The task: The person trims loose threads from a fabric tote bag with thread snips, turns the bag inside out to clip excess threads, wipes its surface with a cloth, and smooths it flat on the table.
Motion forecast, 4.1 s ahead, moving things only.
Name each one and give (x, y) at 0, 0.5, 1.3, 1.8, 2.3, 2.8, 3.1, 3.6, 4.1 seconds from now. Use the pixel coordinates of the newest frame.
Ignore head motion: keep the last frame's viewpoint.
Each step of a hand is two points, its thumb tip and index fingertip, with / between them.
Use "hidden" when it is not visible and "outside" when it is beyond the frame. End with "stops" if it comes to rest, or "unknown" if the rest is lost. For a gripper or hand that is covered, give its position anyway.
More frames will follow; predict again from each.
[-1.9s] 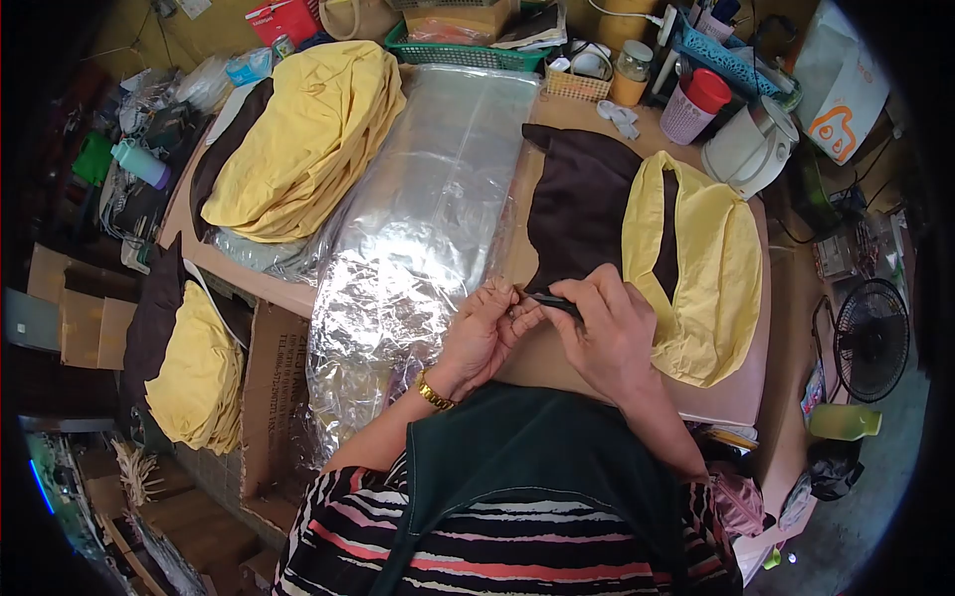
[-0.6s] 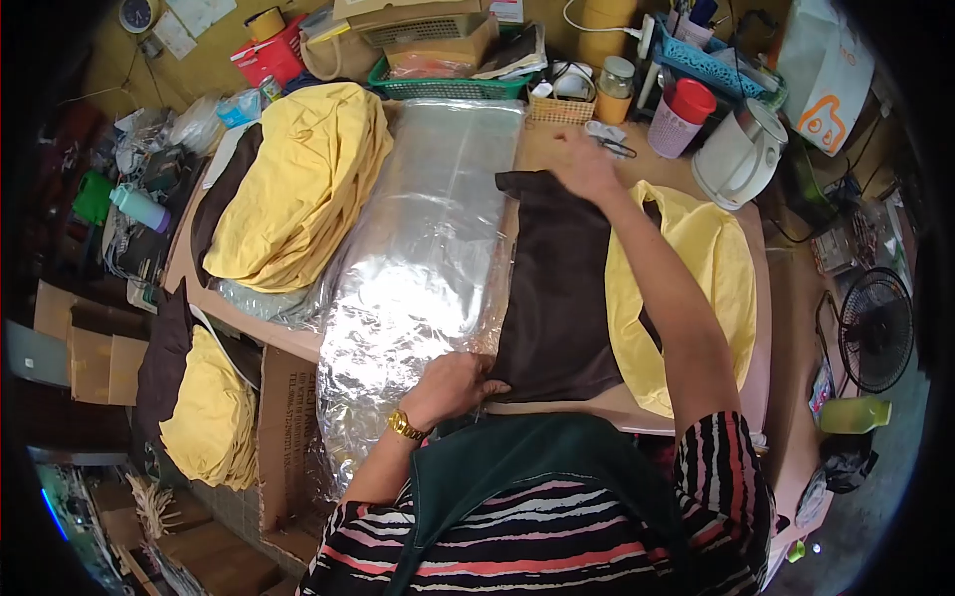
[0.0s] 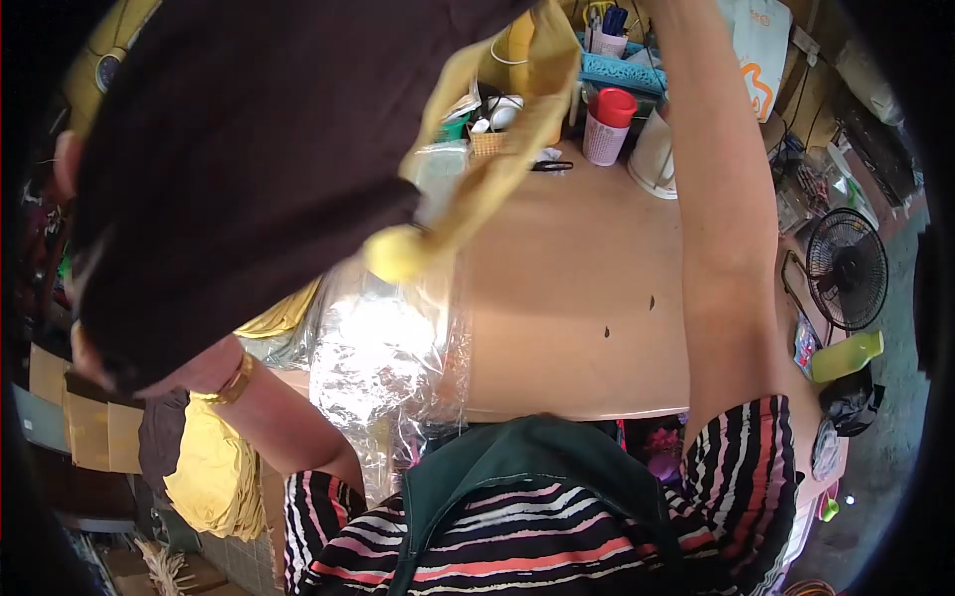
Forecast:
yellow tote bag with dark brown lining: (313, 156) (444, 266) (451, 287) (452, 292) (517, 292) (505, 207) (522, 220) (487, 283) (511, 376)
left hand: (150, 210)/(94, 220) (470, 390)/(474, 359) (426, 310)/(418, 299) (456, 325)/(437, 305) (500, 285)/(500, 239) (524, 335)/(521, 338) (560, 399)/(588, 378) (435, 313)/(435, 276) (421, 400)/(416, 375)
right hand: outside (616, 246)/(603, 245) (564, 369)/(570, 354) (581, 371)/(580, 353) (522, 325)/(516, 297) (498, 201)/(486, 157) (532, 208)/(525, 182) (538, 276)/(530, 271) (606, 362)/(598, 354)

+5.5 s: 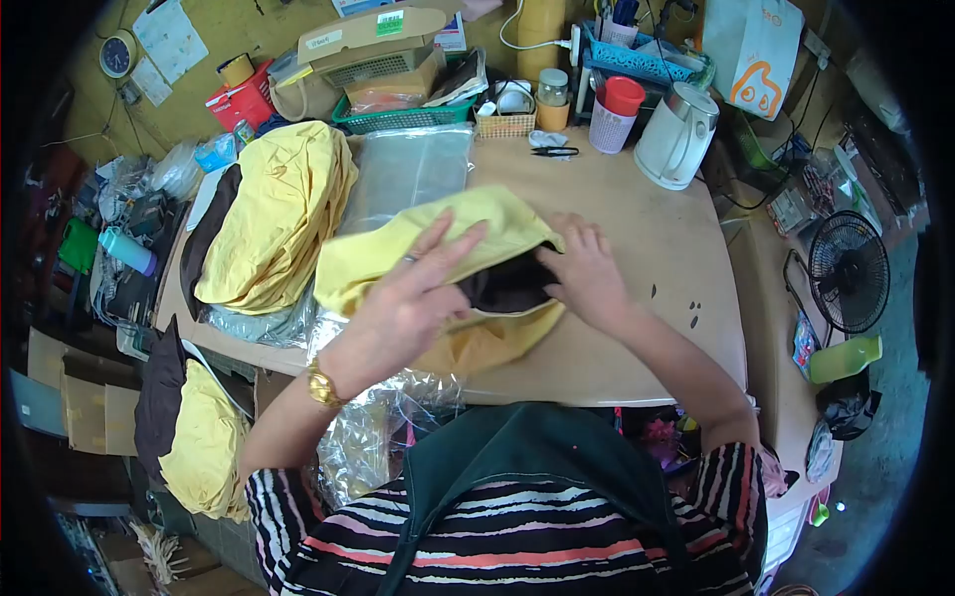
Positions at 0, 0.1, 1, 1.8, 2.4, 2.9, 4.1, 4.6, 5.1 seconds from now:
yellow tote bag with dark brown lining: (448, 268) (443, 251) (487, 259) (518, 253) (507, 266) (511, 264) (515, 268) (549, 270) (553, 272)
left hand: (434, 299)/(446, 311) (475, 302)/(489, 309) (485, 325)/(493, 307) (485, 325)/(484, 293) (522, 315)/(516, 311) (524, 311)/(522, 300) (430, 334)/(412, 329) (502, 358)/(491, 364) (492, 345)/(496, 350)
right hand: (553, 282)/(544, 250) (514, 296)/(503, 266) (615, 267)/(611, 238) (573, 301)/(577, 277) (519, 352)/(513, 322) (577, 328)/(571, 319) (580, 360)/(578, 356) (509, 360)/(510, 342) (540, 337)/(543, 325)

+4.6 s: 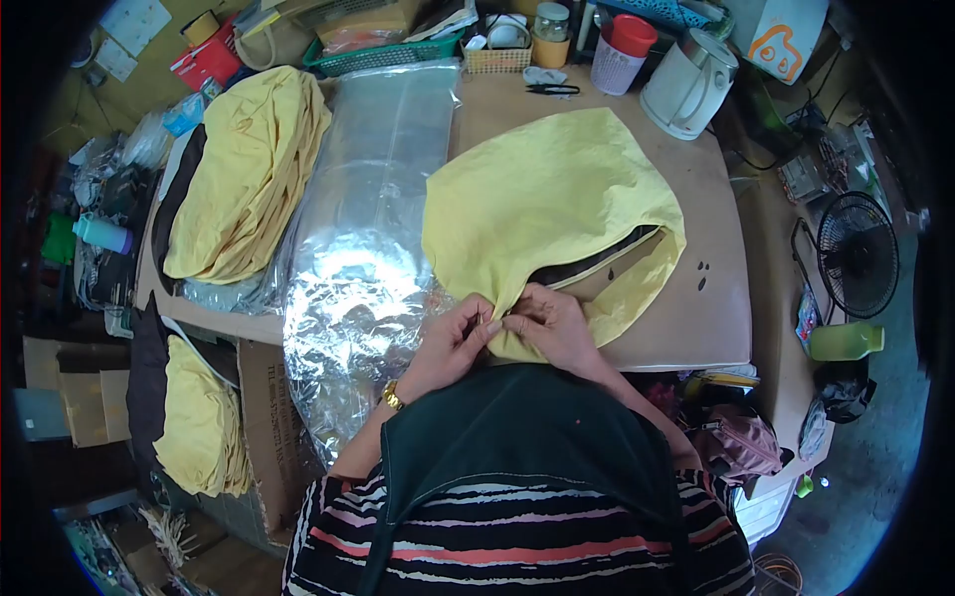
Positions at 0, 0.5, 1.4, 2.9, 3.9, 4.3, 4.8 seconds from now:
black thread snips: (554, 89) (554, 89) (536, 94) (547, 290) (545, 275) (549, 307) (553, 311)
left hand: (495, 322)/(482, 328) (483, 308)/(488, 313) (500, 320)/(474, 295) (509, 319)/(479, 272) (506, 294)/(496, 298) (513, 290)/(503, 290) (503, 310)/(476, 291)
right hand: (503, 323)/(503, 302) (538, 298)/(541, 284) (546, 96)/(545, 87) (536, 283)/(537, 278) (531, 289)/(537, 269) (544, 313)/(560, 297) (541, 313)/(548, 294)

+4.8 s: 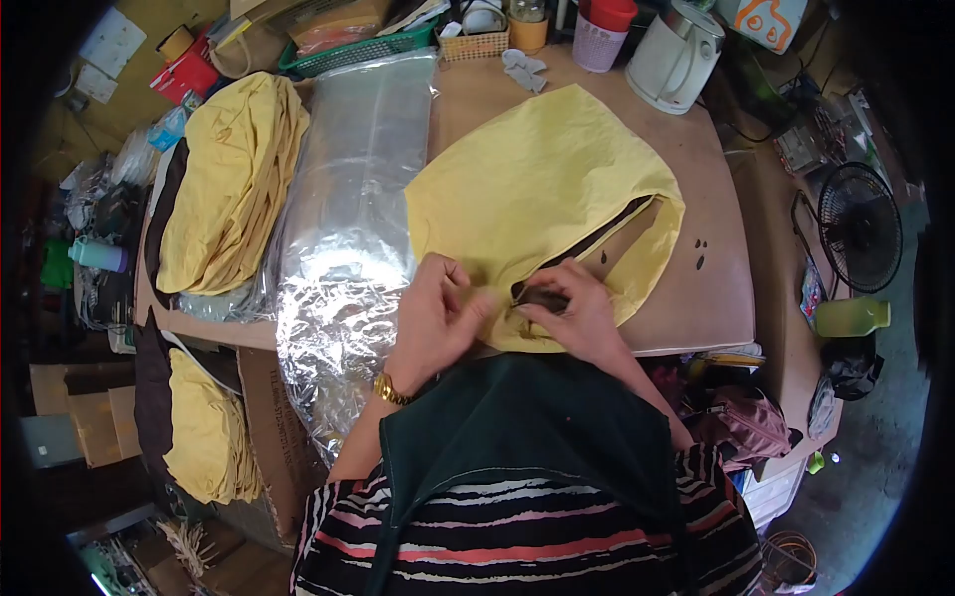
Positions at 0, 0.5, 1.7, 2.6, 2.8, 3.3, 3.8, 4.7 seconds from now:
yellow tote bag with dark brown lining: (545, 206) (497, 219) (475, 214) (519, 202) (524, 201) (527, 192) (531, 187) (563, 210)
black thread snips: (543, 299) (604, 262) (616, 289) (537, 293) (535, 304) (535, 296) (530, 301) (518, 311)
left hand: (489, 302)/(460, 284) (401, 286)/(397, 243) (521, 264)/(520, 253) (494, 284)/(513, 260) (518, 262)/(526, 239) (539, 196)/(532, 197) (443, 282)/(434, 267) (486, 306)/(478, 305)
right hand: (530, 302)/(536, 283) (574, 268)/(597, 237) (587, 290)/(590, 291) (555, 296)/(539, 267) (550, 304)/(538, 272) (550, 297)/(534, 265) (626, 228)/(615, 198) (527, 316)/(515, 293)

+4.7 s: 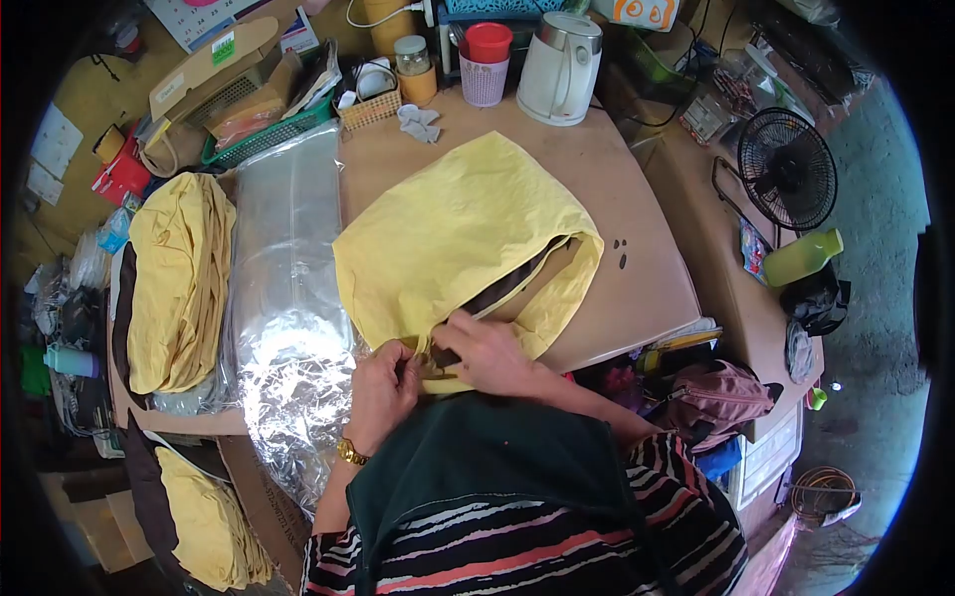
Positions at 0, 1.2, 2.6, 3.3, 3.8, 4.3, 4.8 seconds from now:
yellow tote bag with dark brown lining: (466, 253) (396, 263) (361, 259) (353, 252) (354, 258) (384, 247) (375, 245)
black thread snips: (446, 356) (531, 309) (507, 263) (526, 272) (501, 283) (518, 240) (510, 259)
left hand: (415, 358)/(407, 359) (404, 377)/(401, 356) (400, 294)/(390, 308) (412, 250)/(401, 278) (432, 255)/(424, 283) (421, 356)/(396, 354) (427, 271)/(413, 282)
right hand: (456, 358)/(438, 341) (521, 309)/(511, 293) (472, 266)/(473, 274) (501, 261)/(496, 274) (474, 277)/(480, 284) (487, 232)/(489, 245) (471, 255)/(477, 268)

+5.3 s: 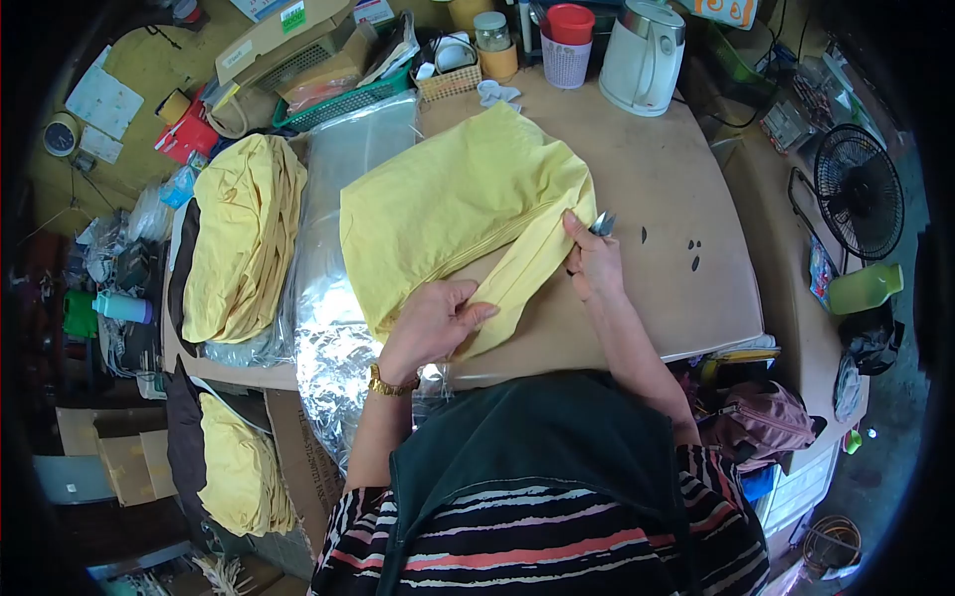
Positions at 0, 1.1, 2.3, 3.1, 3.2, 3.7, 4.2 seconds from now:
yellow tote bag with dark brown lining: (463, 221) (466, 217) (458, 220) (441, 184) (444, 186) (437, 197) (438, 198)
black thread snips: (601, 226) (571, 284) (569, 310) (531, 262) (540, 261) (474, 266) (441, 244)
left hand: (493, 309)/(472, 316) (305, 242)/(299, 235) (498, 311)/(474, 309) (424, 261)/(434, 253) (402, 266)/(417, 257) (418, 282)/(431, 274) (418, 282)/(430, 280)
right hand: (567, 213)/(572, 227) (541, 280)/(544, 293) (535, 319)/(543, 290) (516, 263)/(518, 250) (522, 267)/(525, 247) (462, 287)/(472, 264) (421, 245)/(445, 243)

